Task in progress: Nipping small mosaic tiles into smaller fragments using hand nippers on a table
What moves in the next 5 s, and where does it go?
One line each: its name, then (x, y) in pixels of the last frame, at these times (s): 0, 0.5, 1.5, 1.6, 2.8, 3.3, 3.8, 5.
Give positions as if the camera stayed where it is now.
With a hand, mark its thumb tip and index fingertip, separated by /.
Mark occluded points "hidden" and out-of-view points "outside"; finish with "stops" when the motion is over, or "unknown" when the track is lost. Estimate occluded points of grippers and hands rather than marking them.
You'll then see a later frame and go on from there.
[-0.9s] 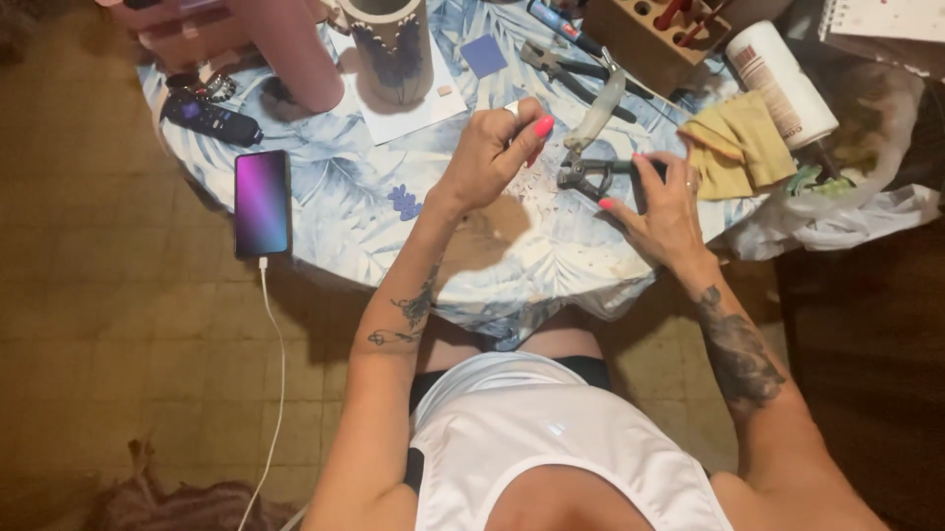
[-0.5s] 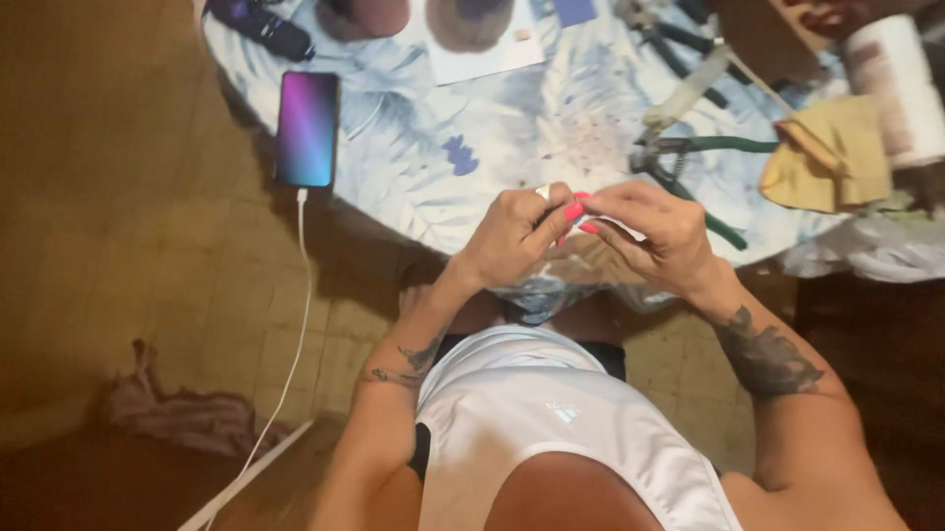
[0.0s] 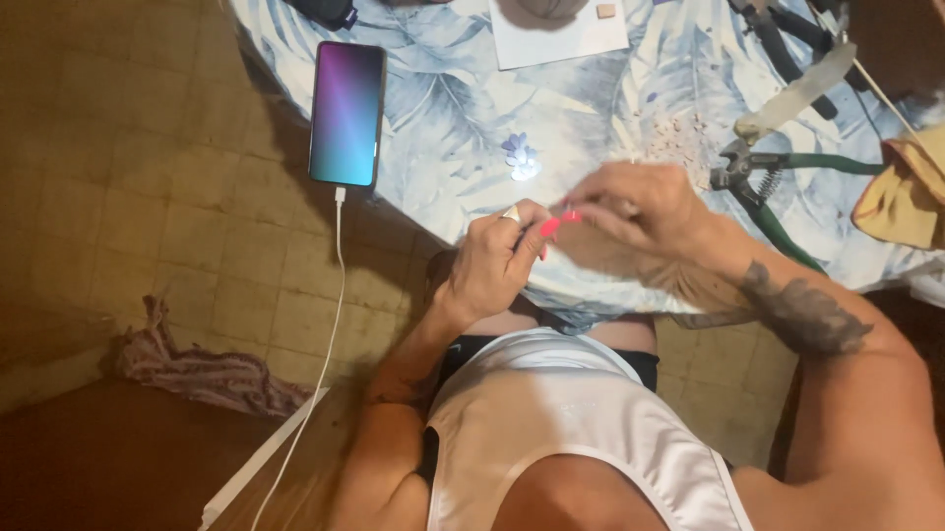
small blue tile fragment: hidden (540, 146) (531, 147) (529, 147) (505, 154) stops
left hand: (549, 220)/(548, 236) (496, 187)/(492, 176) (465, 186)/(467, 179) (464, 186)/(466, 179) (465, 188)/(464, 178) (469, 190)/(466, 176) (470, 190)/(467, 177) (475, 189)/(473, 185)
right hand: (570, 209)/(569, 199) (548, 146)/(539, 135) (545, 150)/(531, 133) (542, 150)/(528, 133) (519, 158)/(503, 144) (517, 157)/(507, 145) (516, 156)/(506, 143) (508, 152)/(510, 144)

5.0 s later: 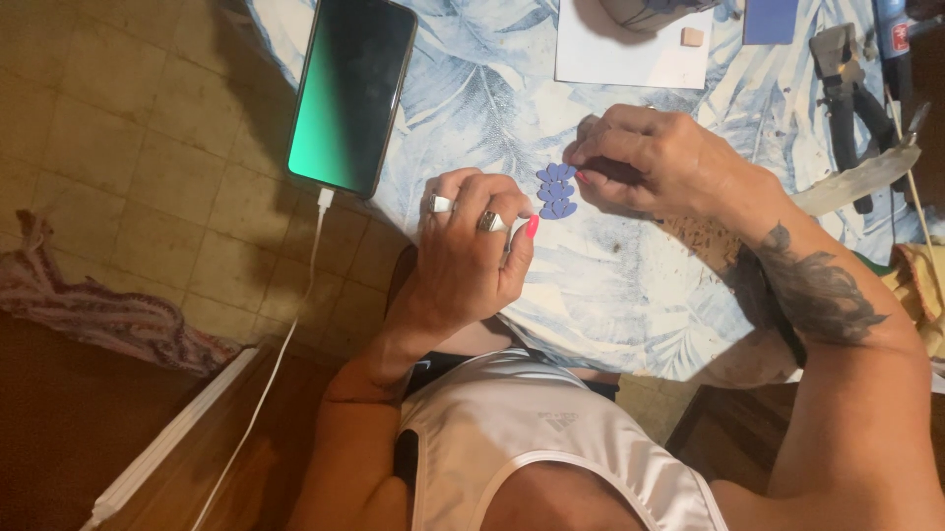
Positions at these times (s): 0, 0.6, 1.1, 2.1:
left hand: (529, 221)/(528, 214) (517, 217)/(509, 193) (514, 236)/(500, 211) (444, 384)/(457, 319)
right hand: (575, 174)/(578, 161) (603, 178)/(594, 157) (669, 358)/(665, 321) (512, 377)/(524, 288)

